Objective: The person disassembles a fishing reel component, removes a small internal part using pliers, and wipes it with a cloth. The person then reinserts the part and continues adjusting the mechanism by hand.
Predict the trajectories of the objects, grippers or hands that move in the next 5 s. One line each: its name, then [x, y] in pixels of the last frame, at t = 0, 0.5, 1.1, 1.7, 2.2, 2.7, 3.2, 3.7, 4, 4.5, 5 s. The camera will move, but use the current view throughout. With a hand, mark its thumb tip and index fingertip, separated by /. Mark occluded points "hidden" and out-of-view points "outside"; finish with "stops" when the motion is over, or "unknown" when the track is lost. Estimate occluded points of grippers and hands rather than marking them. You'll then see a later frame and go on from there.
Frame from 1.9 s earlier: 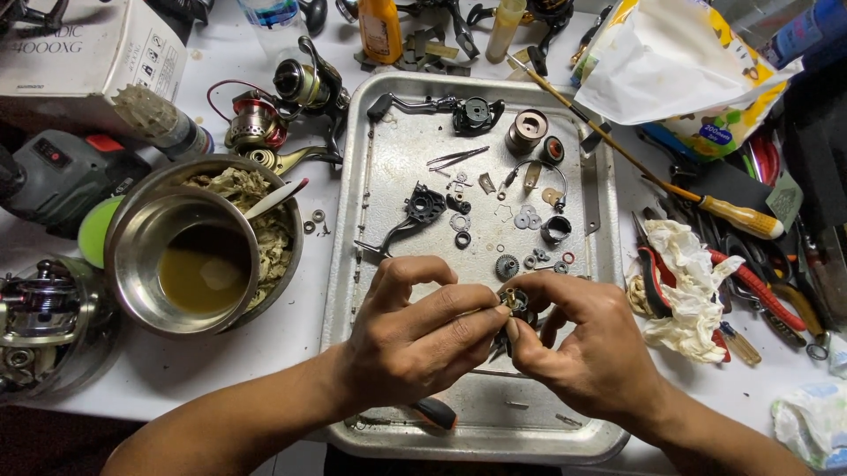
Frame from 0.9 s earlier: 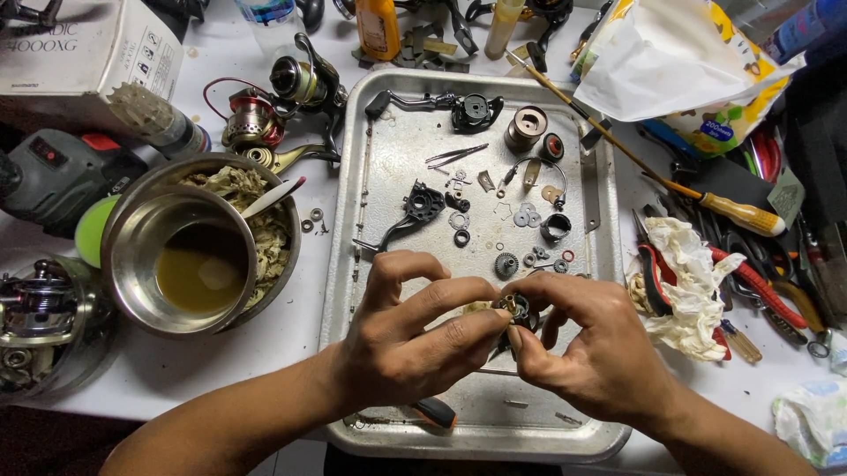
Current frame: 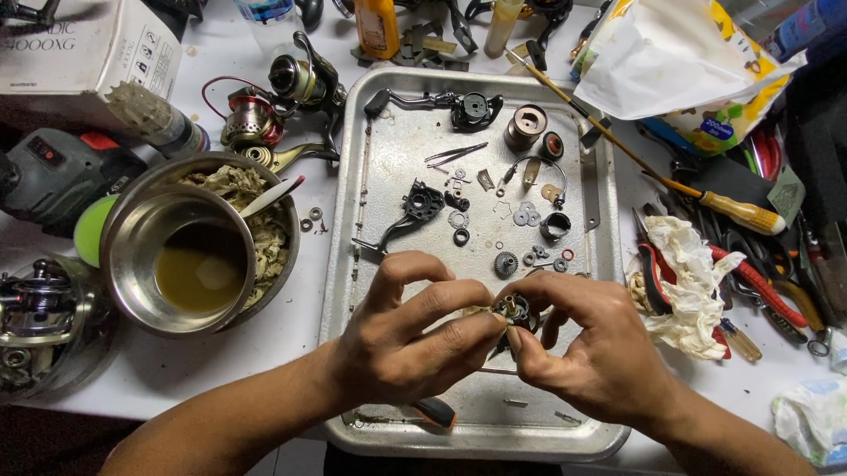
right hand: [508, 330]/[498, 307] [510, 333]/[498, 313] [513, 333]/[500, 313] [512, 340]/[501, 318] [513, 340]/[503, 321] [512, 345]/[503, 327] [518, 347]/[505, 329] [517, 347]/[503, 327] [517, 348]/[503, 328] [518, 350]/[504, 332] [516, 342]/[504, 327]

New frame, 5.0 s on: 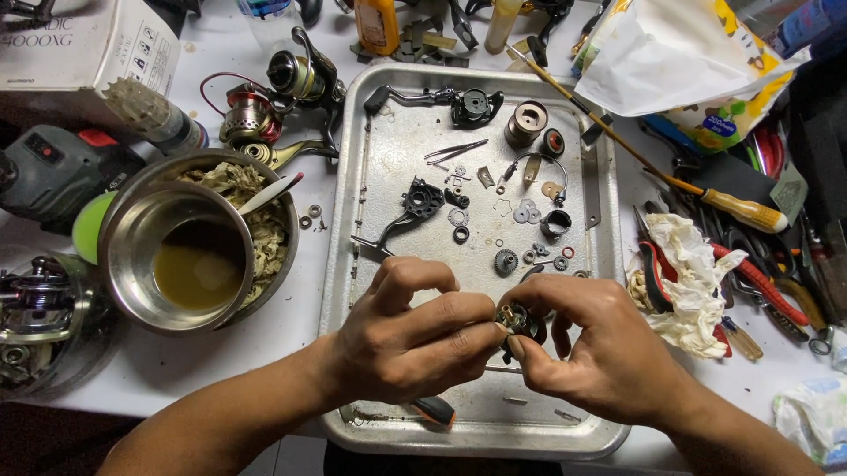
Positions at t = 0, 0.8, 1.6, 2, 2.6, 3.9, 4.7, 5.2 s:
left hand: [490, 347]/[499, 326] [493, 344]/[497, 327] [498, 343]/[498, 323] [498, 340]/[493, 323] [498, 342]/[497, 325] [490, 339]/[485, 330] [482, 332]/[483, 339] [494, 339]/[495, 325]
right hand: [516, 340]/[503, 325] [515, 339]/[505, 321] [510, 342]/[496, 315] [514, 332]/[494, 303] [511, 337]/[499, 312] [507, 347]/[493, 313] [505, 357]/[484, 322] [512, 339]/[495, 310]

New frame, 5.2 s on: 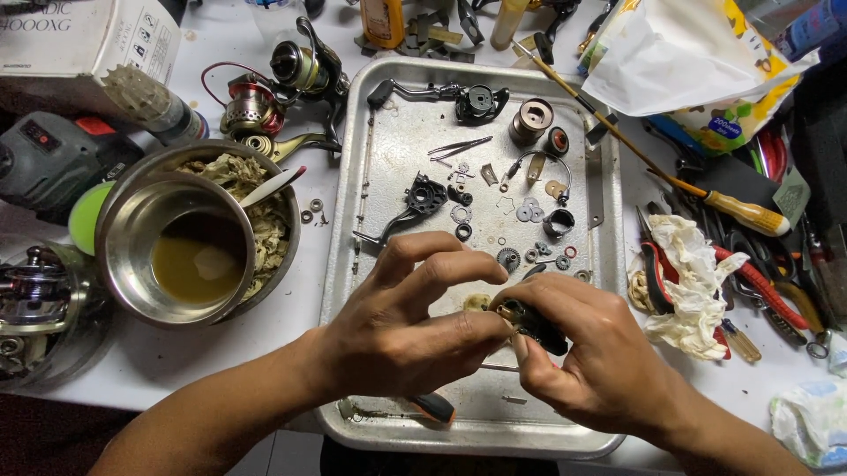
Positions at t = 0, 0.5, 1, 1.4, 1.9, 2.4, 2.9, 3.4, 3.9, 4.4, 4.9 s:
black fishing reel body: [525, 321] [520, 315] [497, 301] [495, 287] [495, 292] [488, 289] [485, 286] [480, 292] [441, 237] [431, 226] [439, 229]
left hand: [501, 337]/[502, 324] [508, 338]/[511, 276] [499, 326]/[496, 280] [504, 321]/[506, 265] [500, 322]/[507, 268] [493, 320]/[504, 269] [489, 317]/[504, 265] [486, 318]/[499, 284] [449, 260]/[456, 222] [442, 247]/[444, 212] [455, 249]/[454, 215]
right hand: [517, 337]/[500, 309] [528, 334]/[493, 323] [517, 327]/[501, 274] [521, 311]/[528, 276] [512, 320]/[526, 288] [509, 315]/[521, 284] [506, 312]/[520, 297] [500, 322]/[518, 296] [626, 219]/[591, 241] [716, 256]/[727, 255] [710, 308]/[730, 278]

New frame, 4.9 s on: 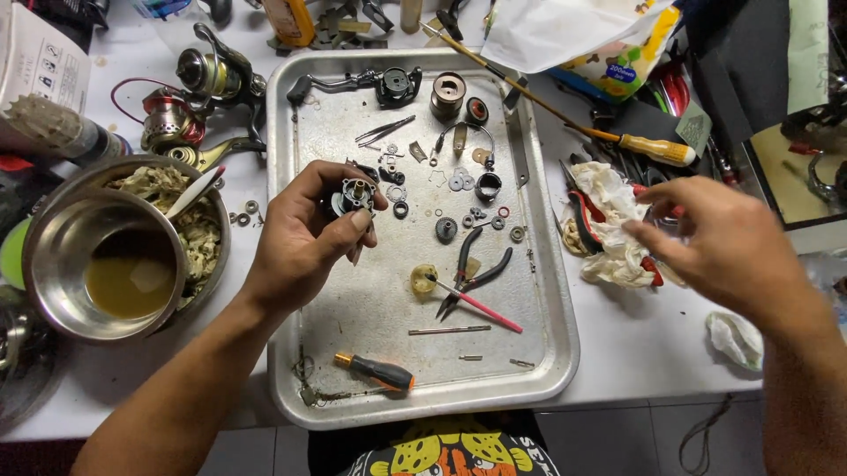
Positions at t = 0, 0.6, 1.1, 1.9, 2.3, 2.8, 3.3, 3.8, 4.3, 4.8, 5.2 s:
black fishing reel body: [349, 200] [358, 211] [353, 210] [359, 219] [356, 229] [352, 237] [333, 225] [343, 240] [351, 242] stops
red and black needle-nose pliers: [584, 213] [584, 213] [576, 206] [612, 211] [651, 183] [493, 246] [450, 252] [442, 276] stops
crumpled stained white tissue: [614, 227] [649, 296] [609, 237] stops
left hand: [367, 215]/[363, 185] [372, 231]/[370, 198] [366, 229]/[367, 193] [365, 238]/[373, 212] [367, 253]/[372, 218] [368, 260]/[367, 220] [344, 248]/[348, 211] [362, 263]/[351, 223] [366, 266]/[362, 225] stops
right hand: [625, 234]/[641, 204] [582, 230]/[594, 228] [567, 215]/[596, 228] [612, 212]/[617, 200] [691, 183]/[687, 174] [527, 268]/[516, 270] [466, 270]/[473, 274] [443, 289]/[462, 295] [438, 288]/[456, 298] [438, 286]/[451, 297] [442, 284]/[447, 297]

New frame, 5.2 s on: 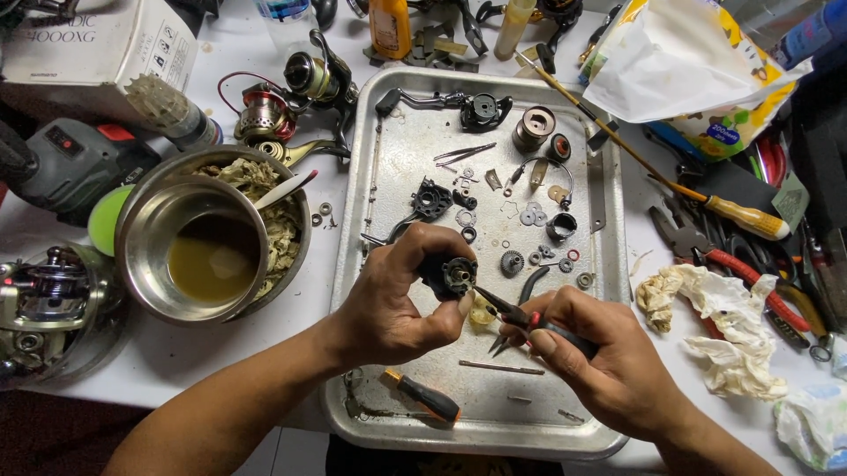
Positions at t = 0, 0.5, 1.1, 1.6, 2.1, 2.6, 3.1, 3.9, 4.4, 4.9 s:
right hand: [535, 335]/[530, 345] [537, 333]/[522, 340] [536, 334]/[519, 341] [537, 335]/[526, 336] [541, 336]/[564, 347] [540, 336]/[561, 342] [540, 339]/[561, 342] [539, 344]/[557, 344] [538, 342]/[564, 345] [542, 342]/[567, 350]

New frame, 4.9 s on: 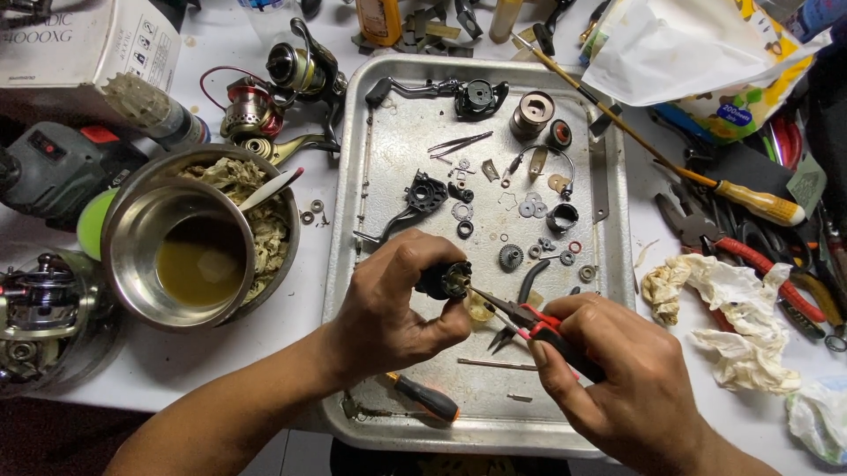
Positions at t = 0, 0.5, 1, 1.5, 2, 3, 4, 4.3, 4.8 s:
black fishing reel body: [446, 280] [445, 274] [446, 262] [435, 263] [423, 252] [459, 265] [463, 284] [467, 292] [464, 296]
red and black needle-nose pliers: [536, 325] [537, 326] [543, 297] [535, 305] [542, 307] [682, 231] [563, 303] [566, 309] [566, 314]
left hand: [463, 297]/[455, 265] [456, 294]/[456, 256] [462, 294]/[462, 248] [474, 281]/[455, 246] [462, 273]/[439, 235] [463, 295]/[487, 267] [465, 308]/[507, 279] [469, 310]/[516, 283] [469, 315]/[514, 288]
right hand: [539, 344]/[566, 352] [541, 343]/[556, 355] [545, 311]/[555, 324] [532, 320]/[536, 321] [544, 318]/[527, 322] [672, 243]/[712, 243] [566, 328]/[607, 325] [570, 327]/[618, 330] [575, 329]/[624, 336]

